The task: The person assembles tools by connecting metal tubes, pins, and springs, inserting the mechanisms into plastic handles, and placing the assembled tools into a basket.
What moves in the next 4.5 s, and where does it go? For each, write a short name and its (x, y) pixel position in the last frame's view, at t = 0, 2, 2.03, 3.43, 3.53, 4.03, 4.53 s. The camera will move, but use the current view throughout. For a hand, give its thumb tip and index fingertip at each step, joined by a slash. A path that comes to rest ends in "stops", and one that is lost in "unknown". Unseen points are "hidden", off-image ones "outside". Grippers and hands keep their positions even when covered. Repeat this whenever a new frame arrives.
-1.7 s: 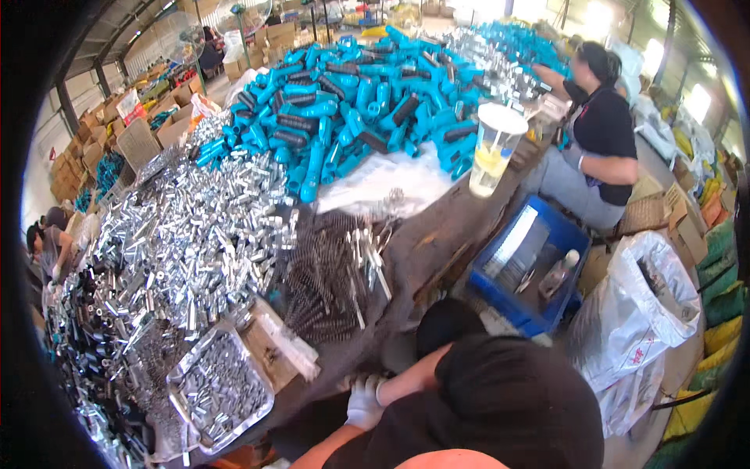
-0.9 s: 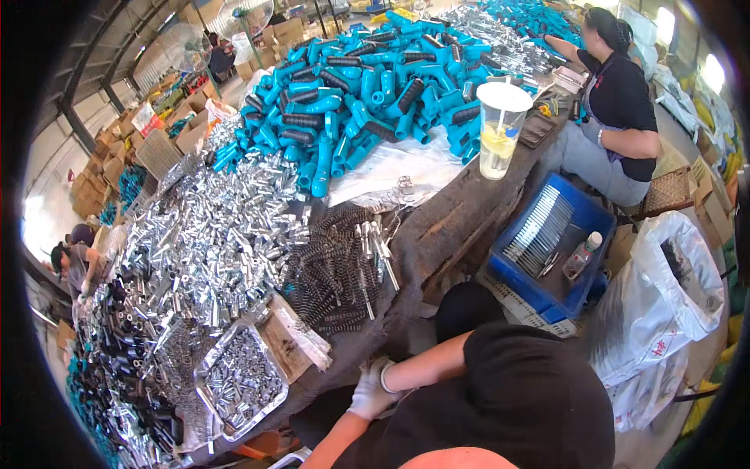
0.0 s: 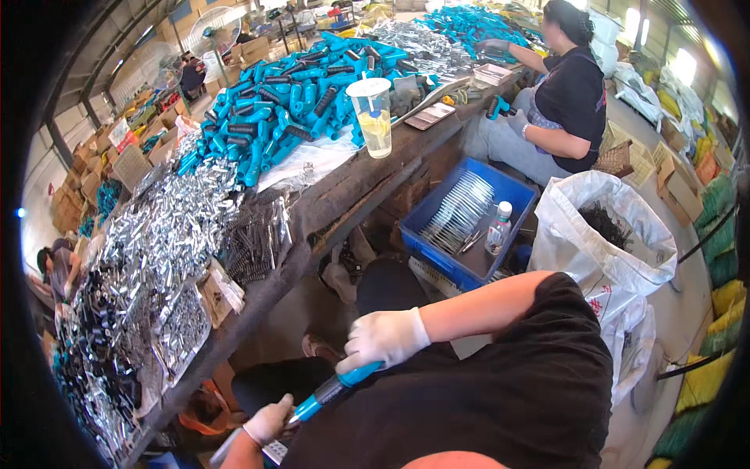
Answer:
assembled tool with teal and black handle: (326, 392) outside outside hidden hidden hidden hidden
slotted metal cylinder with rod: hidden hidden hidden (218, 314) (225, 293) (248, 309) (248, 314)
left hand: (293, 402)/(291, 416) outside outside (145, 385)/(144, 380) (124, 342)/(123, 337) (135, 297)/(139, 294) (148, 280)/(139, 288)
right hand: (365, 375)/(341, 370) (321, 380)/(320, 371) (322, 381)/(320, 372) (214, 326)/(208, 321) (223, 299)/(214, 293) (243, 310)/(231, 304) (244, 319)/(229, 310)

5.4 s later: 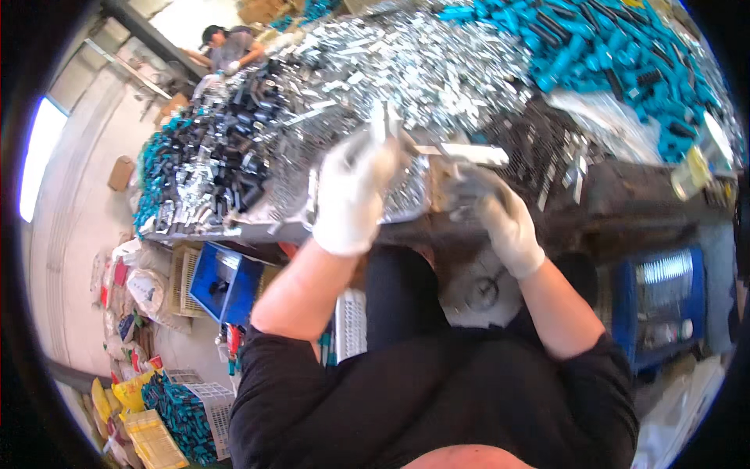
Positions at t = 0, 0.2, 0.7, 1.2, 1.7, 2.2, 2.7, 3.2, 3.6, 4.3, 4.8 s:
short shiny metal tube: (382, 124) (487, 272) (510, 317) (475, 272) hidden hidden hidden hidden hidden hidden hidden
slotted metal cylinder with rod: (466, 154) (540, 234) (536, 321) (512, 303) (508, 297) (519, 288) (534, 290) (541, 294) (549, 294) (542, 320) (525, 334)
thin metal pin with flat end: hidden hidden hidden hidden hidden hidden hidden hidden (648, 275) (573, 323) (551, 353)
left hand: (388, 139)/(406, 147) (486, 288)/(491, 280) (527, 331)/(530, 319) (458, 257)/(482, 256) (514, 314)/(521, 301) (515, 302)/(527, 283) (532, 287)/(537, 293) (537, 295)/(541, 297) (548, 304)/(549, 307) (547, 349)/(539, 342) (525, 364)/(525, 352)
right hand: (478, 196)/(461, 178) (543, 217)/(516, 218) (518, 340)/(519, 309) (524, 349)/(514, 345) (518, 337)/(508, 342) (521, 362)/(520, 348) (647, 277)/(646, 274) (646, 272)/(644, 275) (653, 270)/(652, 260) (568, 334)/(575, 311) (549, 358)/(548, 347)

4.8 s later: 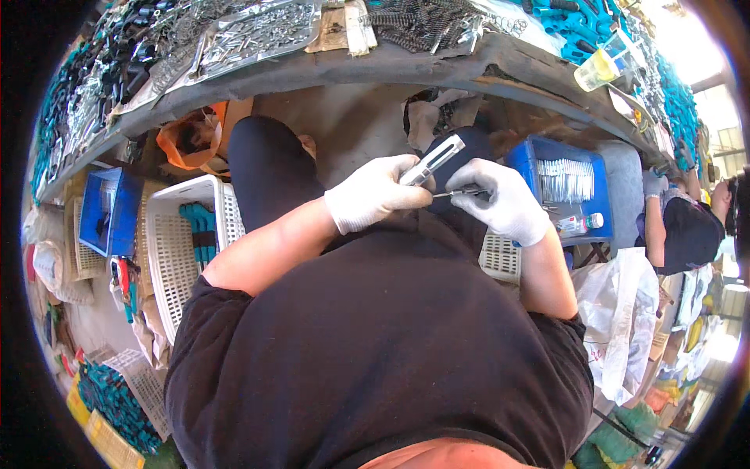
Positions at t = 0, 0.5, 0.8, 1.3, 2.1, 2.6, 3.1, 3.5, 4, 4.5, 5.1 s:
slotted metal cylinder with rod: (429, 163) (429, 179) (432, 186) (430, 184) (391, 151) (358, 130) (371, 135) (382, 119) (393, 113) (381, 113) (385, 114)
thin metal pin with flat end: (462, 191) (496, 162) (473, 175) (473, 167) (408, 144) hidden hidden hidden hidden hidden hidden
wire coil spring: (511, 26) (511, 26) (511, 26) (511, 26) (523, 31) (527, 34) (548, 37) (539, 28) (394, 152) (378, 163) (383, 162)
wire coil spring: hidden hidden hidden hidden hidden hidden hidden (545, 39) (432, 129) (426, 134) (428, 136)
left hand: (434, 197)/(431, 188) (420, 192)/(425, 196) (413, 191)/(433, 191) (408, 186)/(426, 195) (375, 157)/(397, 163) (346, 134)/(367, 139) (360, 139)/(376, 141) (381, 132)/(391, 132) (398, 129)/(405, 117) (392, 135)/(398, 123) (392, 136)/(397, 127)
right hand: (460, 198)/(457, 184) (521, 167)/(511, 157) (480, 185)/(474, 174) (489, 160)/(477, 153) (421, 136)/(411, 139) (521, 38)/(540, 34) (547, 32)/(554, 22) (547, 44)/(545, 22) (430, 141)/(423, 108) (421, 142)/(424, 120) (419, 141)/(426, 129)

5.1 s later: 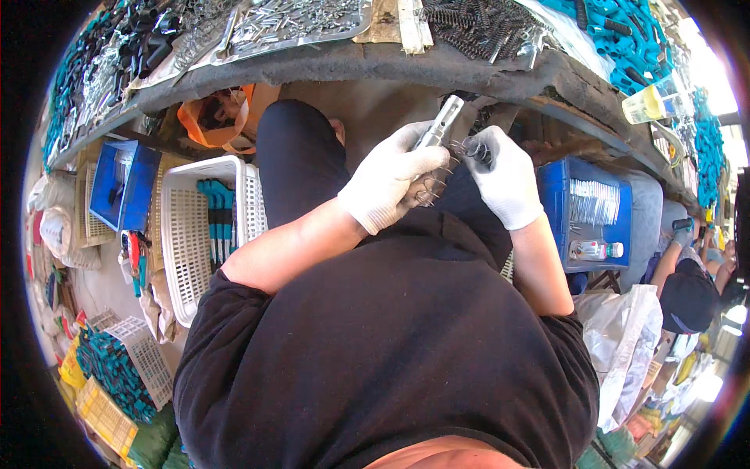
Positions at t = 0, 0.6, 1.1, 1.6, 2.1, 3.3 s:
slotted metal cylinder with rod: (438, 127) (436, 128) (418, 115) (401, 112) (430, 144) (435, 142)
wire coil spring: (432, 182) (428, 184) (423, 146) hidden hidden hidden
wire coil spring: (476, 152) (479, 144) (494, 120) (464, 49) hidden hidden
left hand: (444, 153)/(447, 141) (444, 152)/(447, 141) (419, 128)/(429, 125) (388, 119)/(405, 122) (419, 152)/(433, 157) (427, 143)/(430, 157)
right hand: (466, 156)/(475, 146) (469, 151)/(485, 139) (470, 123)/(473, 121) (464, 16)/(459, 14) (451, 105)/(449, 101) (596, 59)/(599, 56)

